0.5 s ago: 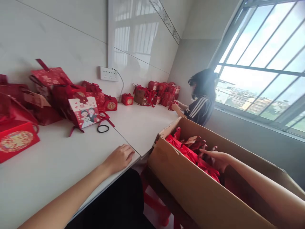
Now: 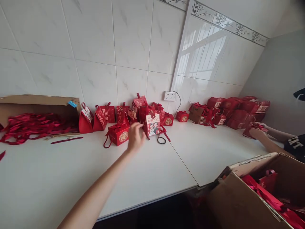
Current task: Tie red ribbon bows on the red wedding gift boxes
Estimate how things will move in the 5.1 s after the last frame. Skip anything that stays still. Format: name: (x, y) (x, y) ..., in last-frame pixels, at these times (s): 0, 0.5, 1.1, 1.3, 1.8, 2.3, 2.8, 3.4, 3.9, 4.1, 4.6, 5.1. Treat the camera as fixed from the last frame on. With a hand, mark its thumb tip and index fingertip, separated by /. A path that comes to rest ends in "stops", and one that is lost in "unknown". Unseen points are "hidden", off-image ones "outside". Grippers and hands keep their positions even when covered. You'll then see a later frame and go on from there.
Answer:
red square gift box with ribbon bow and gold emblem: (119, 134) (139, 144) (170, 166) (173, 169) (174, 166) (172, 168) (172, 168) (174, 168) (174, 168) (175, 168) (174, 167) (176, 169)
left hand: (144, 133)/(143, 126) (142, 143)/(131, 134) (168, 145)/(163, 145) (170, 150)/(163, 152) (164, 151)/(158, 159) (170, 157)/(171, 158) (172, 157)/(171, 159) (166, 152)/(159, 158) (165, 153)/(159, 160) (165, 153)/(159, 160) (165, 154)/(159, 162) (163, 152)/(158, 161)

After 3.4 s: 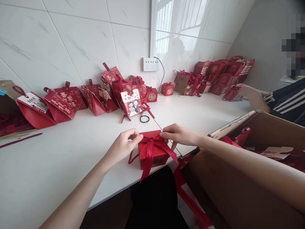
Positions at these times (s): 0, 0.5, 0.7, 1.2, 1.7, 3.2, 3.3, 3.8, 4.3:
red square gift box with ribbon bow and gold emblem: (153, 149) (154, 149) (154, 149) (154, 148) (156, 149) (250, 185) (252, 186) outside hidden
left hand: (142, 135)/(136, 143) (142, 135)/(135, 145) (142, 135)/(136, 145) (142, 137)/(136, 147) (139, 135)/(135, 146) (229, 195)/(238, 204) (239, 210)/(254, 221) (190, 134)/(182, 140) (176, 138)/(174, 140)
right hand: (157, 136)/(166, 142) (162, 140)/(174, 145) (161, 142)/(175, 145) (166, 157)/(180, 163) (166, 160)/(153, 129) (244, 211)/(277, 167) (248, 214)/(284, 172) unknown

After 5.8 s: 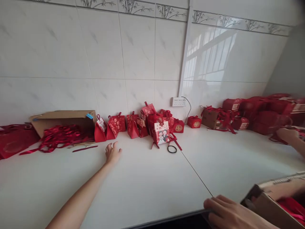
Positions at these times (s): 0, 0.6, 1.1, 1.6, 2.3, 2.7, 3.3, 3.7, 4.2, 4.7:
red triangular floral gift box with gold characters: (112, 128) (113, 127) (167, 159) (186, 162) (195, 167) (193, 168) (193, 172) stops
left hand: (119, 148)/(118, 142) (113, 126)/(111, 125) (159, 151)/(152, 142) (183, 158)/(178, 150) (192, 148)/(191, 148) (188, 155)/(194, 148) (188, 155)/(195, 149) (188, 152)/(185, 149) (177, 144)/(180, 150) (189, 154)/(189, 156)

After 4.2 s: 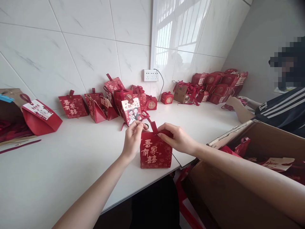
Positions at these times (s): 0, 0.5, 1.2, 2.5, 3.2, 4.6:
left hand: (142, 123)/(146, 129) (154, 132)/(154, 134) (147, 127)/(149, 127) (139, 123)/(142, 120) (153, 135)/(158, 130) (154, 134)/(158, 130)

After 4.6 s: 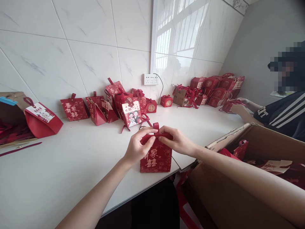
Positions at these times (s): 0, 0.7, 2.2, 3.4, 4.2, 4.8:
red triangular floral gift box with gold characters: (156, 154) (156, 154) (156, 155) (156, 155) (159, 130) (163, 130)
left hand: (154, 137)/(158, 132) (154, 137)/(158, 132) (153, 137)/(158, 132) (154, 137)/(157, 131) (148, 134)/(141, 121) (155, 144)/(144, 126)
right hand: (160, 138)/(157, 138) (159, 137)/(159, 139) (161, 138)/(157, 139) (161, 138)/(159, 140) (173, 116)/(173, 119) (180, 118)/(177, 112)

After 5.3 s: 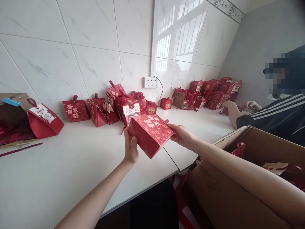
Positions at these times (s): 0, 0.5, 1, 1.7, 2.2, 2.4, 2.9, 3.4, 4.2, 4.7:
red triangular floral gift box with gold characters: (150, 134) (162, 144) (163, 143) (157, 148) (155, 151) stops
left hand: (135, 135)/(136, 128) (153, 159)/(152, 139) (154, 156)/(152, 141) (149, 139)/(147, 132) (151, 137)/(154, 135) (151, 139)/(159, 139) (151, 137)/(159, 135) (152, 137)/(158, 134) (152, 136)/(159, 134) (151, 136)/(155, 128)
right hand: (166, 125)/(166, 127) (173, 117)/(179, 127) (169, 121)/(168, 127) (159, 135)/(159, 137) (159, 140)/(159, 141) (159, 139)/(160, 141) (160, 139)/(159, 140) (159, 138)/(158, 140) (158, 138)/(161, 139) (158, 136)/(158, 137)

